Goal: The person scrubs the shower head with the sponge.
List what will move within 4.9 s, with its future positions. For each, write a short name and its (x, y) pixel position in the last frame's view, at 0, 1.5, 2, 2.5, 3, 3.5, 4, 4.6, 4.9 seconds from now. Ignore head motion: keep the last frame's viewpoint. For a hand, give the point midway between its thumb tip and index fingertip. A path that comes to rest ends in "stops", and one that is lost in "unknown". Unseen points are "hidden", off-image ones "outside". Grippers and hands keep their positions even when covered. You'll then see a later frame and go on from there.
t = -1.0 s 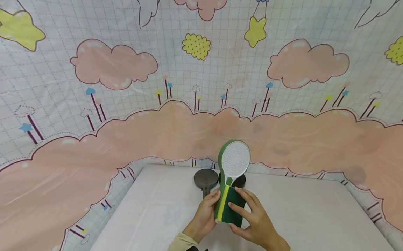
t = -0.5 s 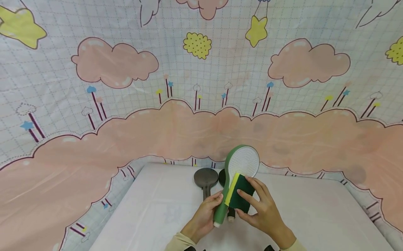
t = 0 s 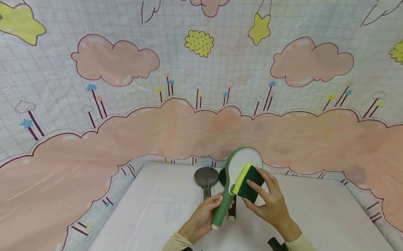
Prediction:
green shower head: (236, 177) (240, 178) (246, 181) (255, 180) (262, 184) (264, 186) (264, 188) stops
green and yellow sponge: (249, 183) (286, 185) (297, 189) (300, 194) (303, 195) (305, 198) (304, 199) stops
left hand: (224, 195) (226, 193) (233, 194) (248, 196) (257, 196) (260, 198) (262, 199) stops
right hand: (241, 190) (277, 191) (288, 195) (291, 199) (292, 199) (295, 202) stops

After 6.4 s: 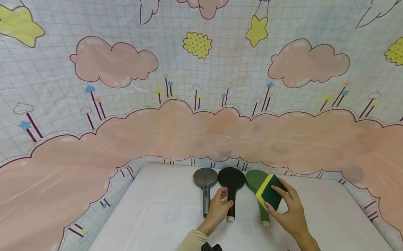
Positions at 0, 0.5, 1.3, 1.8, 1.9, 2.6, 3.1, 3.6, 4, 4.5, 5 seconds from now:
black shower head: (231, 188) (231, 188) (231, 190) (232, 187) (233, 185) (236, 180) (235, 178) (235, 174) (234, 175) stops
green and yellow sponge: (271, 192) (266, 195) (267, 197) (266, 195) (266, 194) (257, 187) (251, 185) (251, 185) (250, 187) (256, 185) (250, 190)
left hand: (226, 195) (226, 199) (228, 203) (228, 201) (228, 200) (228, 197) (225, 196) (223, 194) (223, 195) (221, 200) (220, 198)
right hand: (264, 195) (258, 197) (259, 199) (258, 197) (258, 197) (250, 191) (243, 190) (241, 191) (240, 193) (247, 191) (240, 196)

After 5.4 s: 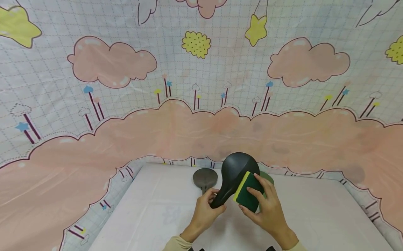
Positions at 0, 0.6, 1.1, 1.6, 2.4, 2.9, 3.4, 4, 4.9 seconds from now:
black shower head: (234, 178) (233, 182) (233, 181) (234, 184) (235, 188) (236, 190) (238, 193) (236, 192) (234, 193)
green and yellow sponge: (249, 191) (259, 184) (252, 191) (259, 185) (258, 187) (261, 183) (266, 180) (255, 186) (253, 188)
left hand: (220, 199) (218, 204) (218, 203) (218, 206) (221, 207) (221, 207) (222, 209) (225, 207) (222, 206)
right hand: (240, 197) (251, 190) (243, 197) (251, 190) (249, 191) (253, 188) (258, 184) (247, 191) (244, 193)

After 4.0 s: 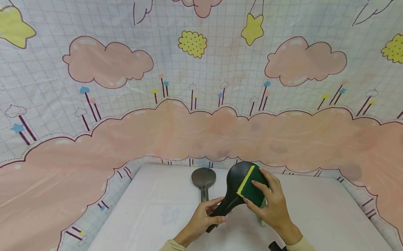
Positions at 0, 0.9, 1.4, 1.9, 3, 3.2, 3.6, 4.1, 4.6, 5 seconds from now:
black shower head: (234, 191) (232, 193) (234, 197) (234, 195) (236, 201) (236, 201) (232, 199) (230, 190) (230, 184) (228, 182)
green and yellow sponge: (253, 185) (251, 187) (260, 180) (252, 184) (255, 181) (251, 182) (245, 186) (247, 188) (255, 184) (253, 185)
left hand: (223, 206) (220, 206) (219, 211) (222, 208) (222, 214) (223, 214) (222, 209) (220, 202) (217, 197) (216, 195)
right hand: (245, 190) (242, 192) (253, 184) (244, 189) (247, 185) (244, 187) (236, 192) (238, 193) (247, 190) (245, 190)

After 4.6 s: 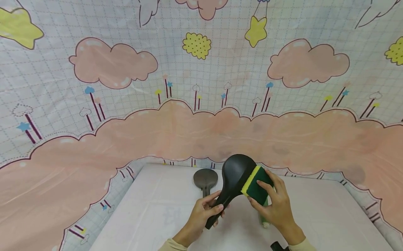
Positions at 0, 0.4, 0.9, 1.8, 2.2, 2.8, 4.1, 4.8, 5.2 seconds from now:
black shower head: (233, 184) (231, 183) (229, 183) (228, 176) (225, 173) (226, 173) (230, 178) (235, 178) (234, 180)
green and yellow sponge: (258, 185) (256, 186) (244, 190) (234, 198) (232, 201) (231, 205) (254, 189) (253, 191) (257, 188)
left hand: (219, 197) (219, 195) (218, 194) (217, 187) (216, 182) (215, 184) (220, 196) (221, 196) (217, 200)
right hand: (250, 190) (248, 190) (236, 196) (225, 205) (222, 208) (222, 212) (244, 196) (244, 197) (251, 195)

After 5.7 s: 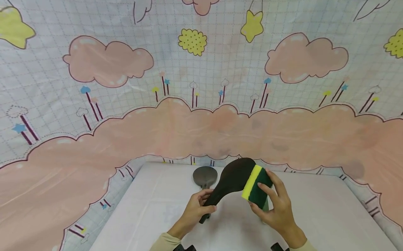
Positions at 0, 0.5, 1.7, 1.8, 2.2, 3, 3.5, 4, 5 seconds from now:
black shower head: (230, 181) (229, 181) (227, 184) (227, 185) (227, 185) (230, 190) (231, 191) (230, 192) (232, 195)
green and yellow sponge: (258, 185) (253, 193) (255, 194) (254, 195) (255, 193) (265, 180) (263, 179) (253, 183) (258, 181)
left hand: (213, 199) (212, 198) (209, 202) (210, 202) (212, 205) (212, 207) (214, 207) (216, 207) (217, 209)
right hand: (251, 193) (247, 201) (246, 200) (245, 201) (246, 199) (258, 184) (255, 184) (245, 189) (250, 186)

